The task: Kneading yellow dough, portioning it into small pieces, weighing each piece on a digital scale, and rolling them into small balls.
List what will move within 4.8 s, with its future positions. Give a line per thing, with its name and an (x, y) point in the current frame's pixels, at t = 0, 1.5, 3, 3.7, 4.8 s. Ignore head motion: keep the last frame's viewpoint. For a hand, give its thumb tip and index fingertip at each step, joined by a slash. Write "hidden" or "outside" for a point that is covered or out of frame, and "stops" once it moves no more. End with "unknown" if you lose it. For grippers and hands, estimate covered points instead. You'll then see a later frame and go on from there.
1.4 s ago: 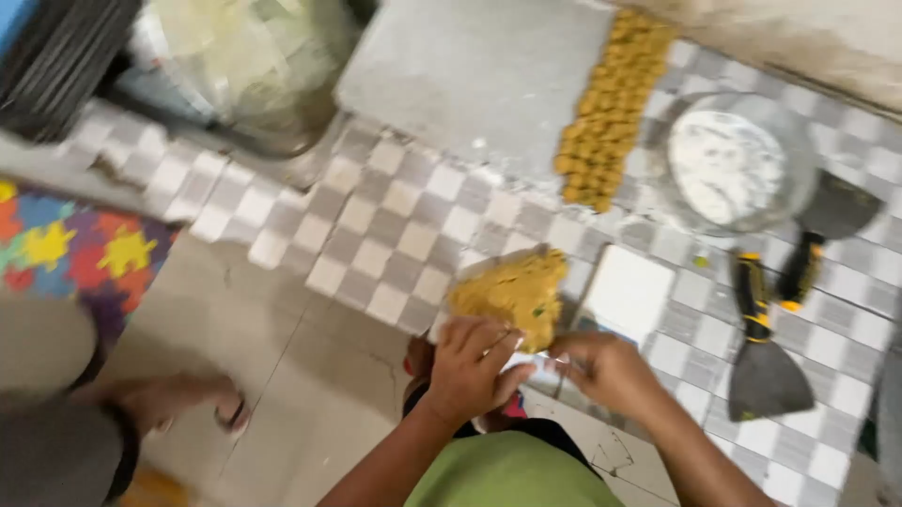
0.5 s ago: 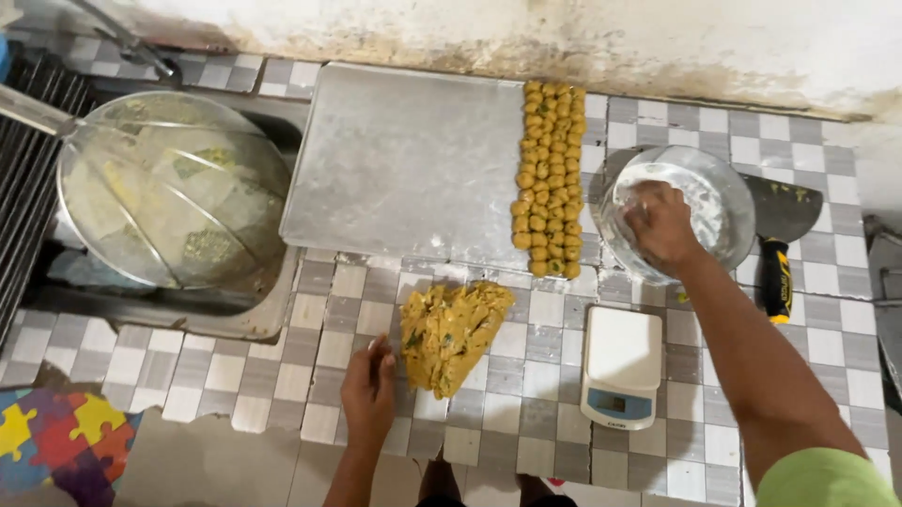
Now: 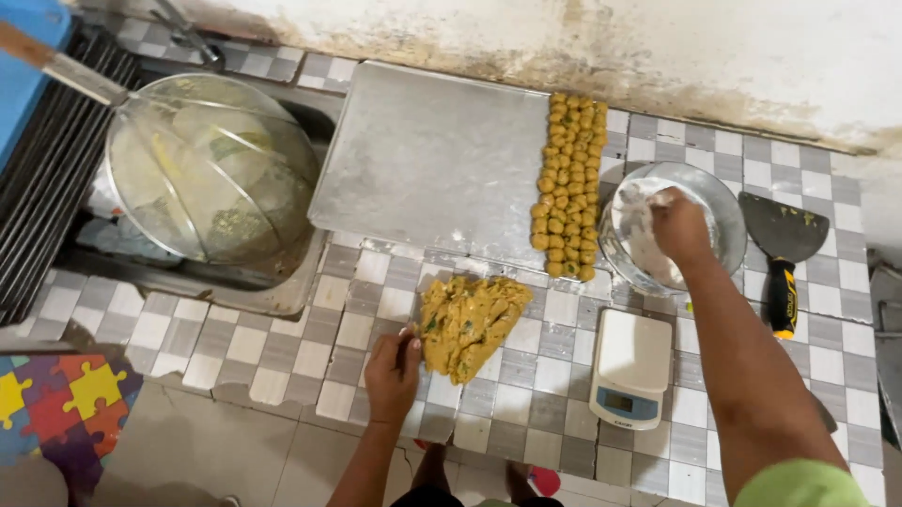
large yellow dough lump: (469, 324) (468, 313) (494, 344) (490, 350) (487, 357)
left hand: (415, 343)/(413, 336) (384, 353)/(381, 326) (525, 369)/(491, 326) (515, 391)/(493, 341) (474, 401)/(456, 331)
right hand: (660, 206)/(658, 199) (419, 389)/(434, 332) (683, 204)/(698, 194) (633, 269)/(641, 263) (504, 401)/(509, 326)

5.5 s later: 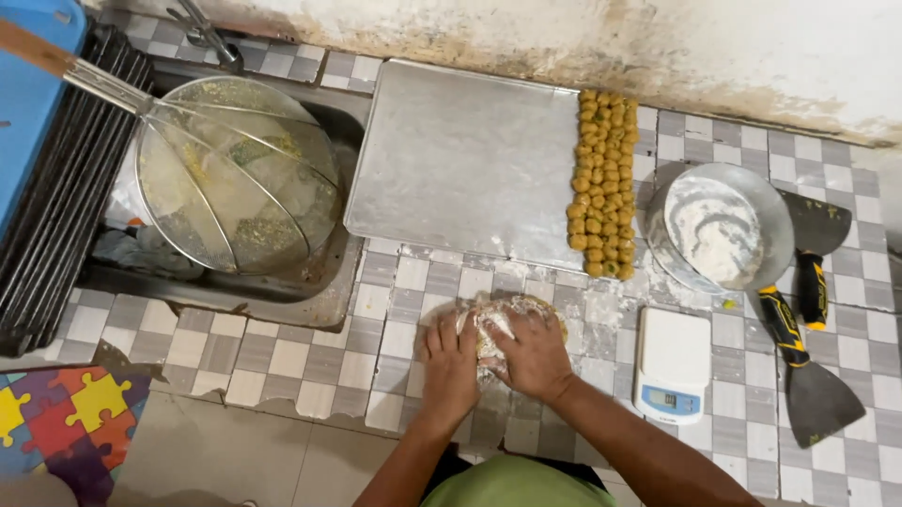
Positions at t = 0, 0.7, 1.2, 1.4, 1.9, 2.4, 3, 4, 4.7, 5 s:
large yellow dough lump: (493, 334) (530, 362) (519, 364) (524, 337) (536, 344) (532, 348) (540, 335) (513, 366) (516, 341) (553, 338)
left hand: (467, 371)/(470, 312) (494, 426)/(493, 390) (519, 395)/(512, 341) (515, 354)/(514, 301) (504, 336)/(480, 300) (494, 336)/(500, 274) (596, 337)/(577, 284) (425, 372)/(414, 346) (465, 392)/(451, 329) (580, 379)/(568, 309)
right hand: (481, 361)/(487, 323) (557, 399)/(540, 399) (533, 406)/(541, 360) (542, 363)/(551, 326) (509, 346)/(516, 308) (535, 300)/(545, 250) (654, 276)/(676, 278) (530, 337)/(523, 312) (572, 354)/(592, 306) (589, 346)/(601, 312)

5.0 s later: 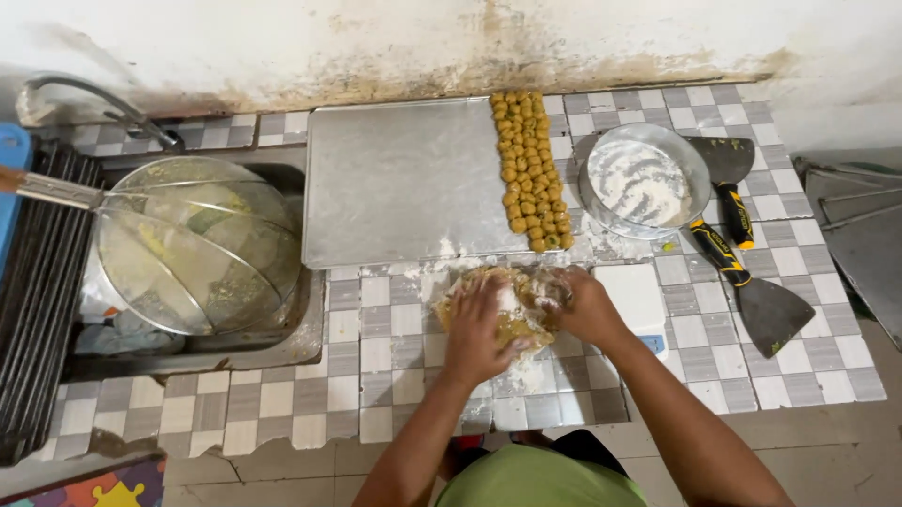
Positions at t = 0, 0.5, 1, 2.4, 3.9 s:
large yellow dough lump: (505, 310) (510, 310) (483, 293) (494, 292) (508, 347)
left hand: (532, 337)/(506, 278) (497, 279)/(482, 232) (410, 293)/(392, 274) (499, 299)/(496, 264) (431, 402)/(394, 373)
right hand: (542, 310)/(546, 278) (539, 287)/(538, 271) (426, 340)/(420, 306) (501, 281)/(491, 267) (580, 218)/(591, 178)

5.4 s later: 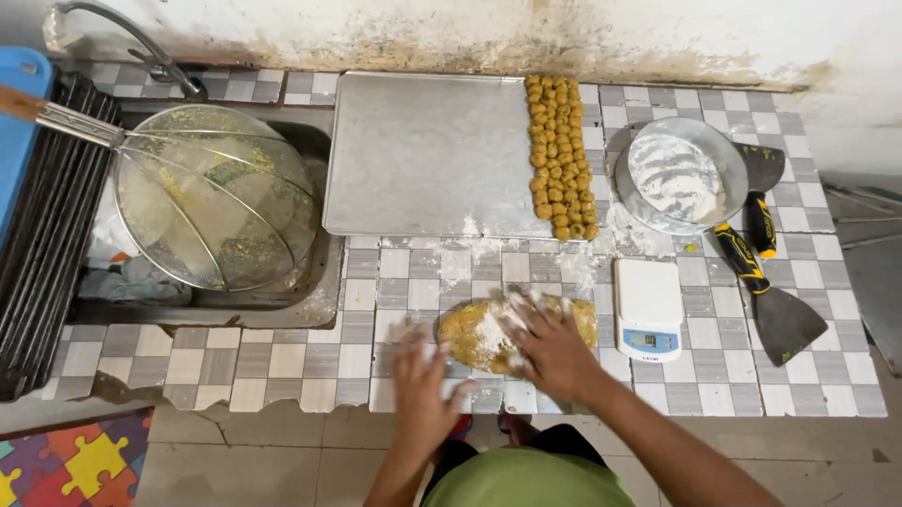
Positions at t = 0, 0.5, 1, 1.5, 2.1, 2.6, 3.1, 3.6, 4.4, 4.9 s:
large yellow dough lump: (510, 332) (511, 276) (513, 273) (508, 275) (601, 265) (589, 286) (562, 287) (509, 291) (523, 368) (519, 299)
white digital scale: (648, 308) (648, 308) (648, 308) (671, 323) (698, 321) stops
round metal flour pan: (682, 175) (682, 175) (682, 175) (682, 175) (682, 148) (674, 149) stops
left hand: (477, 379)/(452, 336) (484, 303)/(488, 270) (491, 308)/(477, 280) (533, 309)/(536, 258) (647, 257)/(615, 226) (586, 316)/(587, 277) (414, 322)/(380, 274) (468, 342)/(447, 302) (532, 434)/(525, 378) (522, 309)/(513, 274)
right hand: (500, 360)/(495, 311) (516, 273)/(530, 258) (591, 268)/(600, 246) (643, 314)/(646, 280) (665, 225)/(669, 211) (631, 311)/(623, 258) (592, 327)/(580, 268) (500, 314)/(503, 274) (518, 416)/(531, 391) (522, 322)/(524, 280)

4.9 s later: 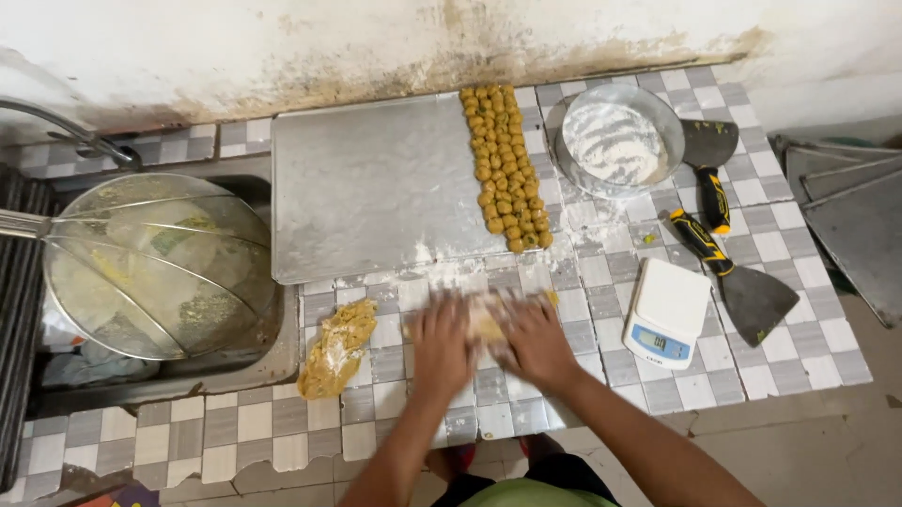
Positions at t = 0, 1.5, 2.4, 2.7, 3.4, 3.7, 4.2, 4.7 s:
large yellow dough lump: (483, 320) (472, 354) (498, 366) (497, 308) (503, 325) (512, 335) (492, 293) (509, 329)
left hand: (483, 333)/(469, 298) (395, 325)/(403, 262) (432, 416)/(411, 383) (433, 415)/(405, 377) (450, 384)/(418, 361) (449, 385)/(418, 364) (444, 383)/(415, 360) (502, 328)/(489, 303)
right hand: (483, 347)/(480, 304) (458, 433)/(448, 368) (442, 396)/(451, 348) (451, 314)/(467, 284) (464, 343)/(464, 291) (488, 383)/(479, 329) (456, 293)/(456, 235) (522, 335)/(514, 301)

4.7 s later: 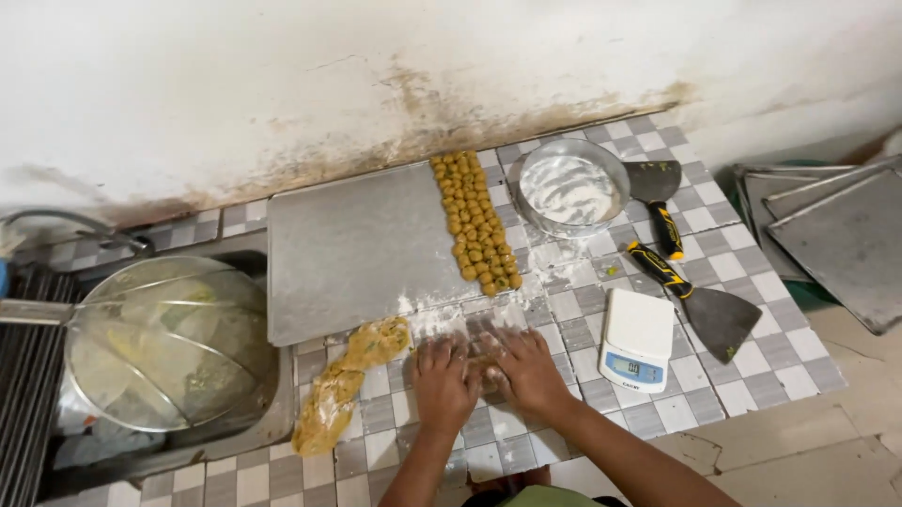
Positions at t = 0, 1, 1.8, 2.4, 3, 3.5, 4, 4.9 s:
large yellow dough lump: (482, 366) (476, 355) (480, 332) (520, 354) (546, 274) (568, 277) (536, 384) (443, 335)
left hand: (477, 367)/(464, 344) (497, 386)/(468, 350) (474, 319)/(452, 296) (508, 386)/(492, 353) (464, 416)/(437, 385) (463, 415)/(432, 401) (463, 414)/(429, 399) (398, 439)/(376, 410)
right hand: (491, 370)/(481, 339) (494, 396)/(480, 353) (463, 322)/(450, 281) (545, 339)/(538, 335) (539, 264)/(540, 241) (560, 277)/(541, 272) (527, 414)/(519, 417) (421, 335)/(411, 325)

